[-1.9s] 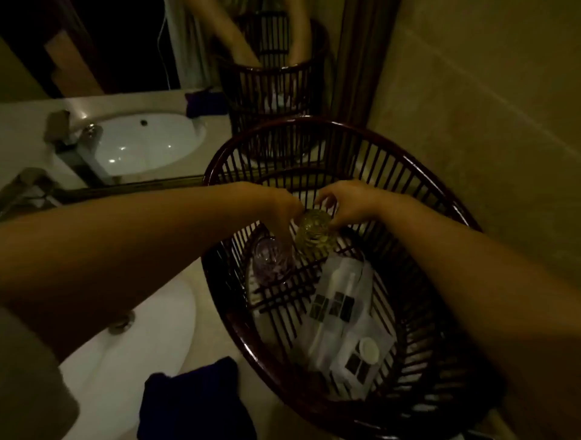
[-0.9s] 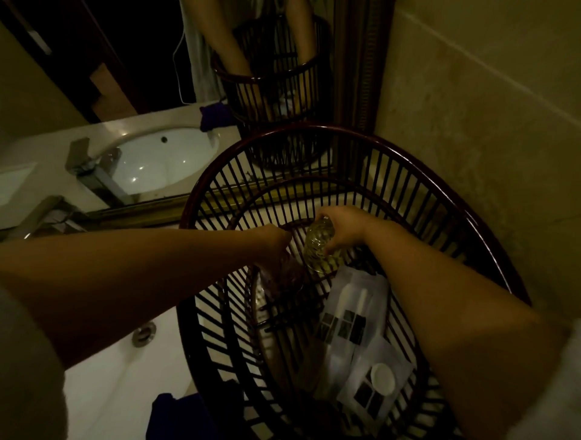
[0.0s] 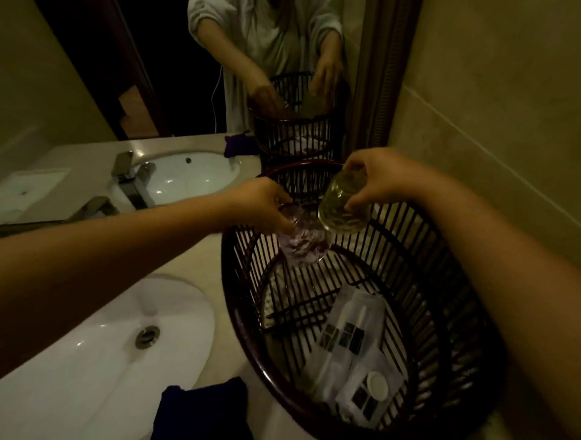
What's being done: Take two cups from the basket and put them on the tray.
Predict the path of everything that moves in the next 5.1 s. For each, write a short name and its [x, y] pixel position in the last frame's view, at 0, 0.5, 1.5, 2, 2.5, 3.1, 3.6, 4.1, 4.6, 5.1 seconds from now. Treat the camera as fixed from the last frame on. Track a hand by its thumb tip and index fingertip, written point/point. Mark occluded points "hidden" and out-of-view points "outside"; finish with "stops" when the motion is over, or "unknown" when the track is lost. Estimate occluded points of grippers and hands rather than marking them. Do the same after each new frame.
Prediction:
purple cup: [304, 237] [237, 187] outside outside outside outside outside outside outside outside
yellow cup: [345, 201] [294, 114] outside outside outside outside outside outside outside outside
left hand: [296, 225]/[295, 204] [207, 196]/[214, 172] outside outside outside outside outside outside outside outside
right hand: [345, 205]/[341, 169] [311, 114]/[317, 70] outside outside outside outside outside outside outside outside

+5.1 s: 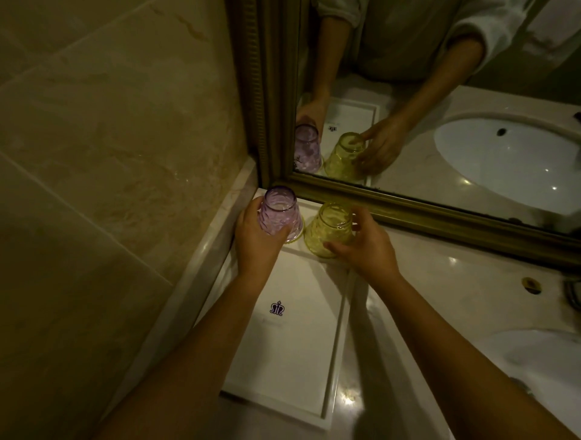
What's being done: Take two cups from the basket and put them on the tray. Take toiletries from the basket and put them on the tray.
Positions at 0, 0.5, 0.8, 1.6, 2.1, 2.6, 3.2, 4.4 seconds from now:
purple cup: [281, 213] [281, 213] [282, 214] [281, 227] [281, 227] hidden hidden hidden
left hand: [290, 227]/[263, 199] [290, 228]/[265, 201] [291, 230]/[262, 198] outside/[457, 351] unknown
right hand: [322, 244]/[345, 210] [327, 244]/[346, 209] [329, 241]/[350, 207] outside unknown

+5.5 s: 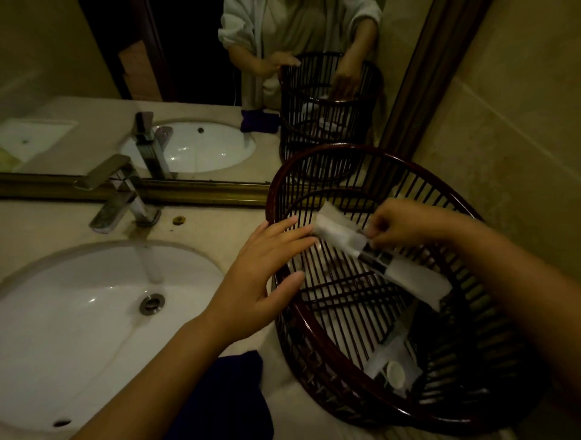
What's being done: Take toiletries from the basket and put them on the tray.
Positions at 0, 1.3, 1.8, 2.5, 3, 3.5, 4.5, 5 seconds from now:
round white soap: [396, 374] [396, 374] [396, 374] [381, 333] [334, 202] [141, 341] outside outside
small white sachet with black label: [392, 367] [392, 367] [386, 367] [367, 331] [327, 195] hidden outside outside
long toothbrush packet: [406, 325] [406, 325] hidden hidden [378, 249] outside hidden hidden
long toothbrush packet: [374, 258] [233, 274] [241, 285] [237, 284] [230, 270] [190, 304] [13, 434] outside
long comb packet: [386, 260] [232, 256] [240, 268] [236, 266] [228, 250] hidden hidden hidden
left hand: [305, 264]/[318, 232] [218, 262]/[220, 260] [228, 275]/[231, 272] [224, 276]/[227, 275] [217, 259]/[219, 256] [198, 308]/[201, 301] outside/[51, 419] outside
right hand: [366, 241]/[366, 244] [354, 305]/[341, 303] [393, 368]/[380, 352] [369, 327]/[362, 322] [340, 189]/[333, 180] [212, 304]/[205, 277] [34, 434]/[50, 399] outside

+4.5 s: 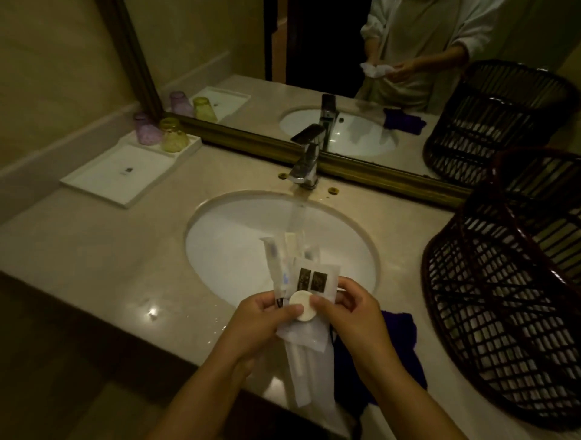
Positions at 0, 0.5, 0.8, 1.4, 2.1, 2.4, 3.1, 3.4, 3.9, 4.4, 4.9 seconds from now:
round white soap: [302, 306] [206, 368] [117, 386] outside [94, 185] [131, 169] [158, 159] stops
small white sachet with black label: [310, 299] [206, 369] [93, 390] outside [57, 177] [75, 173] [73, 156] [75, 155] [73, 147] [75, 155] [100, 146]
long toothbrush packet: [282, 295] [182, 361] [92, 384] outside [62, 204] [76, 199] [76, 184] [79, 184] [82, 182] [93, 198] [83, 194]
left hand: [302, 307]/[303, 295] [206, 371]/[207, 352] [119, 389]/[128, 366] [1, 316]/[30, 294] [75, 209]/[82, 199] [86, 205]/[95, 197] [85, 190]/[94, 183] [88, 189]/[94, 181] [86, 179]/[102, 181] [99, 192]/[105, 193] [87, 189]/[93, 189]
right hand: [310, 296]/[316, 279] [226, 348]/[221, 341] [145, 359]/[131, 370] [9, 307]/[1, 287] [104, 188]/[101, 185] [138, 171]/[138, 169] [163, 162]/[166, 164] [158, 164]/[162, 168] [102, 171]/[104, 167] [104, 179]/[107, 178] [131, 157]/[132, 158]

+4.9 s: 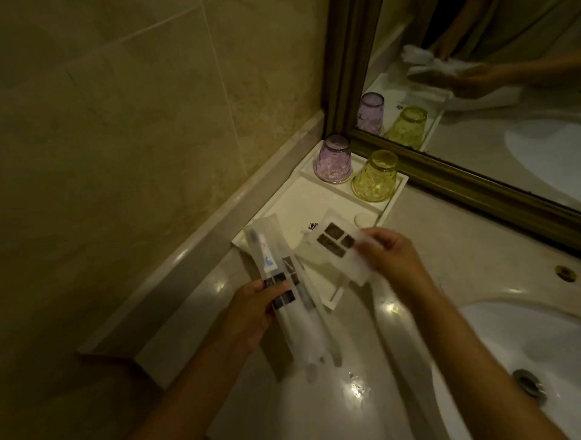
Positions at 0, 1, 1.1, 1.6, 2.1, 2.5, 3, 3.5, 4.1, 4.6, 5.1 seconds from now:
small white sachet with black label: [341, 245] [330, 269] [330, 271] [319, 261] stops
long toothbrush packet: hidden hidden hidden hidden [286, 291] [278, 283] [290, 302] [276, 216] [282, 222] [270, 216] [272, 215]
long toothbrush packet: [279, 290] [270, 306] [272, 306] [274, 303] [252, 304] [249, 298] [255, 293] [232, 294] [234, 292] [235, 290] [262, 280]
long comb packet: [292, 271] [281, 285] [284, 285] [290, 287] [268, 285] [267, 278] [274, 274] [248, 275] [249, 274] [251, 270] [277, 262]
left hand: [286, 285]/[288, 279] [278, 298]/[279, 289] [282, 298]/[282, 287] [279, 292]/[287, 290] [256, 292]/[265, 291] [255, 285]/[264, 281] [259, 281]/[267, 279] [236, 285]/[242, 278] [238, 282]/[245, 278] [242, 279]/[248, 275] [257, 275]/[259, 268]
right hand: [356, 241]/[351, 238] [321, 279]/[324, 255] [321, 284]/[323, 260] [297, 296]/[294, 291] [295, 281]/[288, 292] [271, 284]/[273, 296] [282, 286]/[288, 287] [283, 211]/[286, 215] [270, 239]/[291, 196] [260, 222]/[274, 204] [270, 261]/[271, 267]

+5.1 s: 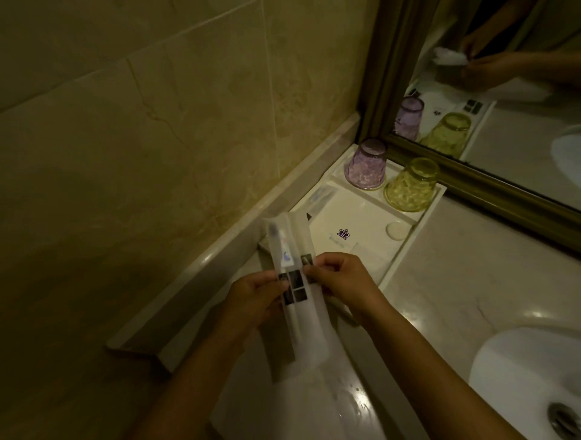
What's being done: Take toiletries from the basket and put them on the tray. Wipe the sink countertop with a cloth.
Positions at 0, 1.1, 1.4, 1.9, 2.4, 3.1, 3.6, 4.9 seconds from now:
long toothbrush packet: [292, 287] [327, 228] [324, 229] [319, 226] stops
long comb packet: [309, 269] [371, 241] [370, 235] [340, 231] [339, 237] [333, 238] stops
left hand: [286, 281]/[288, 274] [329, 242]/[329, 208] [313, 261]/[325, 232] [307, 255]/[312, 229] [297, 270]/[300, 259] [312, 294]/[312, 255] [309, 286]/[315, 241] outside
right hand: [301, 267]/[302, 274] [372, 238]/[371, 243] [371, 233]/[373, 230] [339, 225]/[360, 215] [325, 250]/[345, 209] [316, 248]/[327, 207] [321, 239]/[332, 201] outside

